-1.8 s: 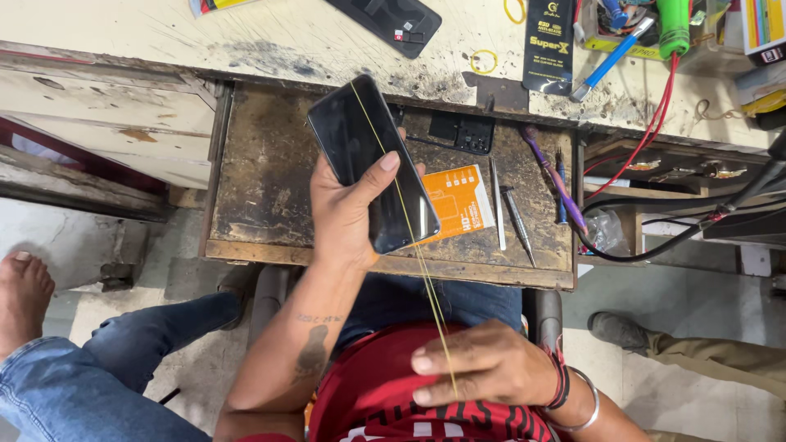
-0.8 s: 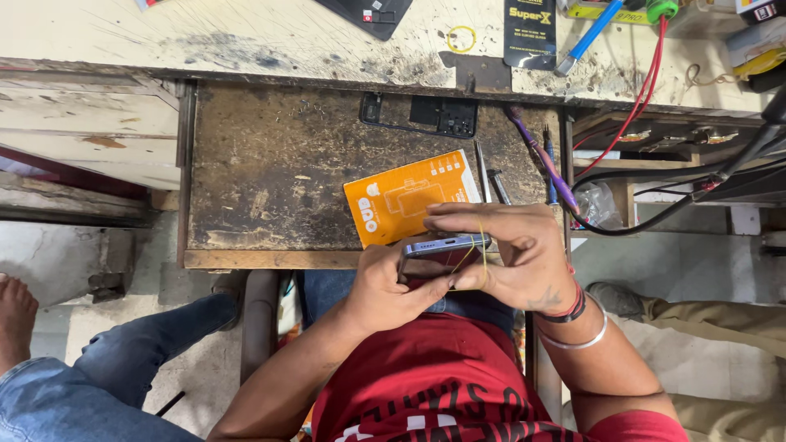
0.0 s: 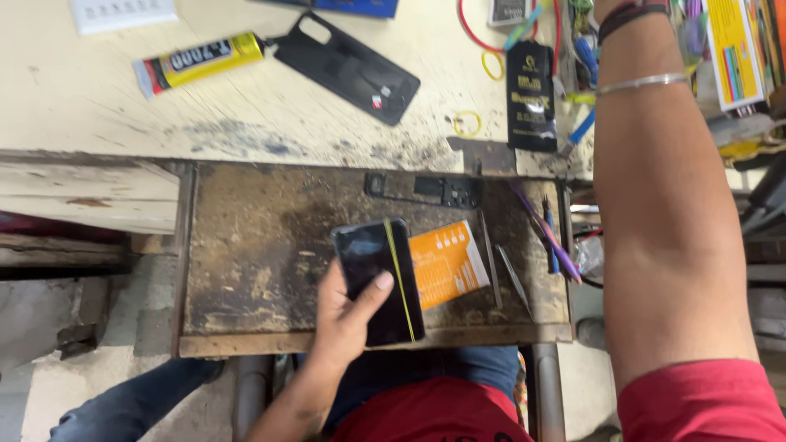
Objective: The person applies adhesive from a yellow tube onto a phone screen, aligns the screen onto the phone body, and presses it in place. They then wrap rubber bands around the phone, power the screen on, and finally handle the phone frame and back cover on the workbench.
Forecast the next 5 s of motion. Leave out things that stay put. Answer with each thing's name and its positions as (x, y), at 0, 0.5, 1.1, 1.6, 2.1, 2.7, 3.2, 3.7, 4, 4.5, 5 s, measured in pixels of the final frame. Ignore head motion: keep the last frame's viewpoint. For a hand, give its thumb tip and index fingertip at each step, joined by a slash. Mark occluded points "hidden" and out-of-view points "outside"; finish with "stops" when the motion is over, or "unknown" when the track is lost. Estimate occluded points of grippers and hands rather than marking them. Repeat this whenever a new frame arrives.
black smartphone: (379, 282) (387, 283) (382, 300) (405, 318) (445, 361) (448, 337) (432, 336) (470, 342) (469, 358) (469, 328) (462, 357)
yellow rubber band: (399, 280) (407, 282) (399, 300) (423, 319) (458, 366) (452, 374) (443, 353) (482, 357) (469, 330) (488, 333) (471, 329)
yellow rubber band: (465, 123) (465, 123) (465, 123) (474, 214) (483, 312) (495, 330) (463, 339) (478, 358) (460, 362) (514, 282) (460, 365)
left hand: (385, 275)/(380, 248) (393, 276)/(389, 252) (376, 279)/(381, 264) (404, 303)/(407, 277) (447, 346)/(454, 326) (459, 352)/(436, 327) (430, 354)/(405, 346) (471, 352)/(450, 337) (460, 372)/(440, 358) (464, 331)/(448, 317) (460, 373)/(435, 359)

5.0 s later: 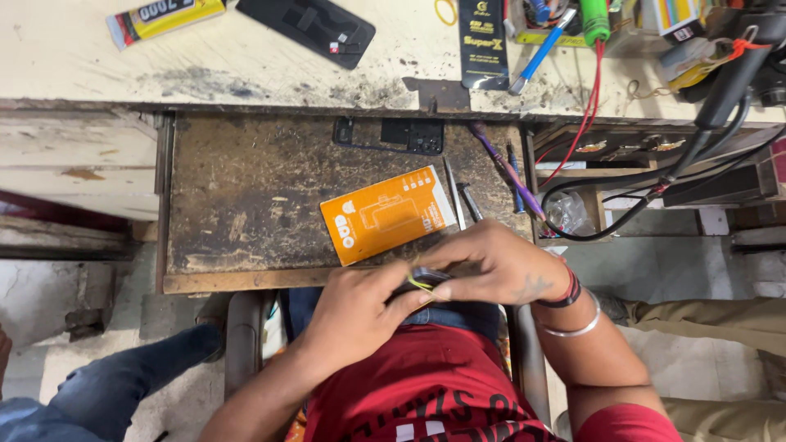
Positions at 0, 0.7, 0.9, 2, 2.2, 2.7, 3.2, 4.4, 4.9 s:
black smartphone: (424, 280) (430, 264) (426, 266) (326, 206) (342, 207) (355, 201) stops
yellow rubber band: (430, 253) (420, 258) (406, 258) (308, 202) (323, 203) (333, 201) stops
yellow rubber band: (420, 285) (409, 316) (426, 320) (360, 266) (373, 260) (378, 254) stops
yellow rubber band: hidden hidden hidden hidden hidden hidden hidden (462, 185) (446, 170)
left hand: (423, 295)/(401, 285) (414, 305)/(410, 258) (431, 291)/(427, 255) (349, 233)/(327, 199) (363, 230)/(344, 195) (372, 220)/(355, 191) (374, 217)/(356, 185) (373, 216)/(354, 178) (374, 217)/(355, 177)
right hand: (436, 299)/(417, 266) (443, 244)/(445, 231) (443, 232)/(443, 207) (528, 199)/(531, 201) (529, 195)/(533, 198) (535, 189)/(538, 196) (548, 182)/(545, 188) (479, 186)/(474, 173) (453, 180)/(455, 164)

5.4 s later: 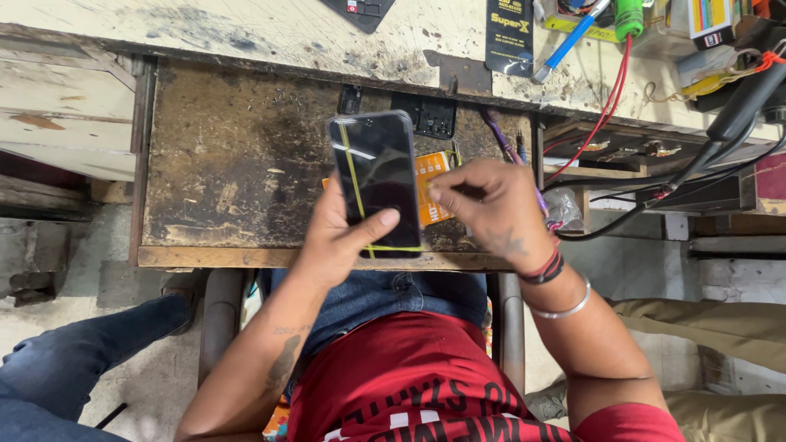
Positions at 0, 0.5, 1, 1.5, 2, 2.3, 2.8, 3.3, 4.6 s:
black smartphone: (376, 184) (412, 242) (387, 216) (427, 262) (380, 219) (377, 183) (314, 163) (437, 270) (439, 285)
yellow rubber band: (355, 184) (388, 233) (366, 219) (408, 249) (356, 215) (348, 177) (276, 194) (408, 277) (422, 284)
yellow rubber band: (393, 249) (410, 309) (407, 277) (425, 324) (391, 290) (396, 258) (398, 226) hidden hidden
yellow rubber band: (463, 177) (475, 200) (488, 223) (459, 252) (396, 213) (397, 236) (387, 213) (477, 277) (465, 288)
left hand: (391, 214)/(377, 167) (413, 271)/(423, 212) (404, 241)/(390, 189) (440, 289)/(426, 232) (396, 240)/(386, 200) (395, 192)/(383, 160) (350, 189)/(310, 157) (442, 291)/(430, 262) (439, 310)/(430, 277)
right hand: (438, 191)/(440, 182) (458, 206)/(459, 197) (469, 247)/(462, 192) (439, 263)/(450, 182) (428, 335)/(400, 301) (428, 363)/(405, 359) (448, 361)/(452, 227) (472, 322)/(434, 243) (489, 298)/(493, 272)

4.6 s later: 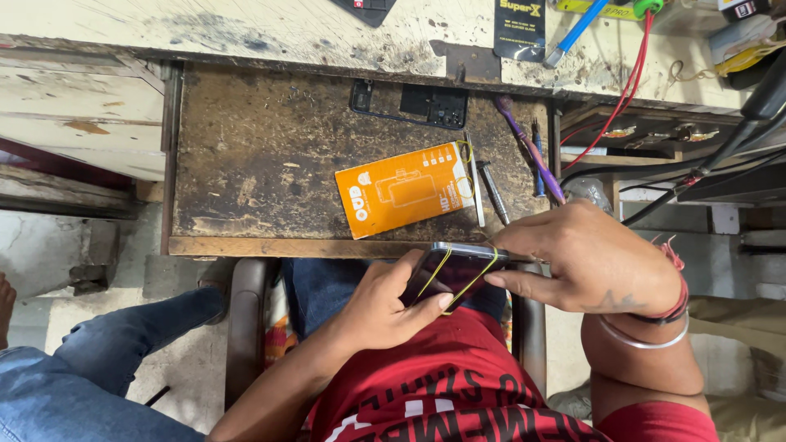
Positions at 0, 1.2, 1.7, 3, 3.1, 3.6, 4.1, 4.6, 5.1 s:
black smartphone: (450, 273) (420, 231) (426, 264) (395, 232) (411, 231) (451, 240) (406, 222) (386, 196) (418, 140)
yellow rubber band: (434, 273) (397, 225) (402, 244) (368, 217) (388, 218) (388, 224) (389, 229) (369, 202) (397, 140)
yellow rubber band: hidden (436, 278) (426, 321) (404, 274) (420, 271) (416, 279) (412, 286) (397, 257) (402, 201)
yellow rubber band: (476, 276) (439, 233) (436, 271) (417, 233) (436, 232) (434, 223) (431, 215) (410, 192) (440, 141)
yellow rubber band: (467, 152) hidden (469, 222) (482, 198) (486, 195) (445, 235) (400, 182) (380, 157) (421, 100)
left hand: (450, 299)/(442, 266) (426, 243)/(418, 221) (421, 277)/(428, 241) (394, 222)/(384, 207) (409, 226)/(398, 210) (448, 257)/(427, 242) (358, 210)/(430, 191) (329, 177)/(428, 165) (363, 104)/(452, 119)
right hand: (498, 285)/(503, 260) (456, 227)/(457, 221) (477, 225)/(473, 222) (632, 184)/(626, 200) (621, 174)/(630, 140) (466, 260)/(449, 219) (439, 268)/(427, 246) (468, 250)/(453, 235) (489, 193)/(492, 179)

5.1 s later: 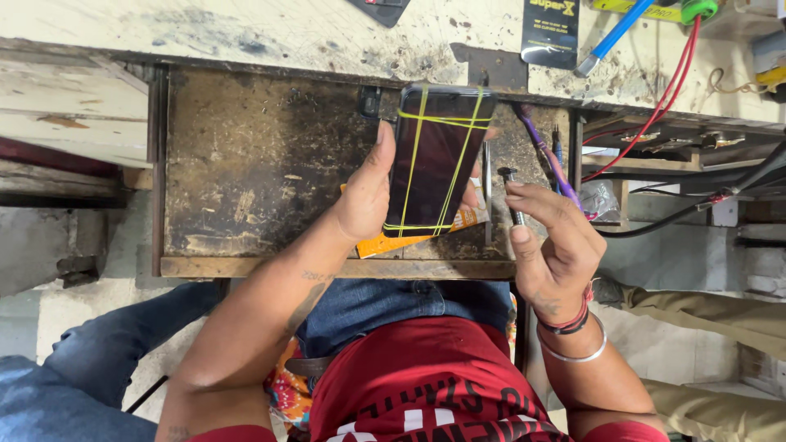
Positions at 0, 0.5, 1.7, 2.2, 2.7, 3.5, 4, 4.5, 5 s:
black smartphone: (436, 161) (427, 169) (422, 159) (420, 154) (421, 154) (420, 156) (419, 157) (410, 153) (334, 127)
yellow rubber band: (413, 160) (414, 168) (399, 158) (398, 148) (397, 155) (398, 157) (397, 157) (388, 153) (310, 139)
yellow rubber band: (416, 227) (413, 234) (394, 228) (388, 225) (400, 224) (404, 226) (408, 227) (407, 225) (384, 203)
yellow rubber band: (461, 162) (449, 192) (445, 154) (444, 149) (445, 141) (442, 156) (441, 156) (434, 152) (362, 123)
yellow rubber band: (443, 120) (429, 132) (425, 118) (422, 114) (422, 112) (422, 113) (422, 114) (409, 109) (310, 82)
left hand: (377, 122)/(473, 135) (383, 135)/(454, 139) (365, 124)/(447, 122) (365, 122)/(442, 119) (364, 121)/(449, 126) (362, 119)/(445, 117) (362, 119)/(446, 112) (349, 120)/(440, 108) (347, 130)/(366, 95)
right hand: (511, 220)/(513, 202) (431, 202)/(464, 143) (405, 263)/(412, 237) (391, 258)/(396, 227) (424, 242)/(432, 220) (418, 266)/(422, 250) (448, 241)/(450, 225) (477, 233)/(477, 223) (478, 200)/(488, 189)

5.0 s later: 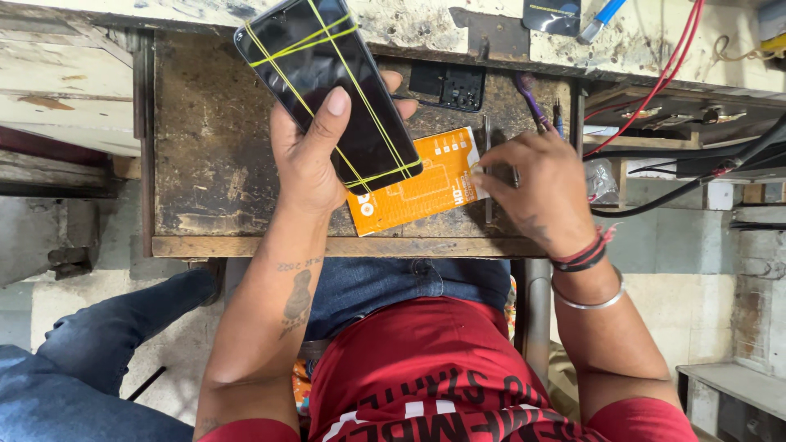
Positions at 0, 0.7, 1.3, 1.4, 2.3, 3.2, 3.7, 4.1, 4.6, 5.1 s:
black smartphone: (329, 93) (424, 222) (428, 242) (433, 241) (424, 234) (485, 256) (459, 211) (475, 212) (418, 229) (442, 201)
yellow rubber band: (305, 107) (396, 209) (402, 220) (408, 221) (398, 232) hidden hidden hidden (401, 246) hidden
yellow rubber band: (383, 174) (414, 281) (420, 303) (424, 303) (441, 299) hidden hidden hidden (443, 280) hidden
yellow rubber band: (359, 90) (441, 229) (442, 249) (446, 248) (447, 237) hidden hidden hidden (452, 227) hidden
yellow rubber band: (303, 44) (427, 184) (431, 200) (436, 199) (414, 186) (457, 179) (479, 176) (490, 185) (416, 206) (458, 153)
yellow rubber band: hidden (472, 192) (512, 202) (538, 189) (508, 213) (557, 243) (453, 238) (455, 254) (499, 215) (477, 280)
left hand: (343, 96)/(362, 61) (420, 215)/(441, 176) (428, 238)/(448, 204) (434, 236)/(452, 203) (429, 235)/(442, 206) (469, 284)/(478, 232) (426, 240)/(461, 217) (435, 240)/(472, 201) (377, 266)/(467, 215) (414, 210)/(455, 220)
right hand: (478, 175)/(489, 164) (474, 193)/(480, 190) (510, 207)/(503, 209) (533, 210)/(518, 198) (503, 226)/(498, 193) (514, 276)/(519, 237) (473, 264)/(469, 253) (460, 269)/(466, 258) (669, 213)/(633, 137) (567, 358)/(524, 322)

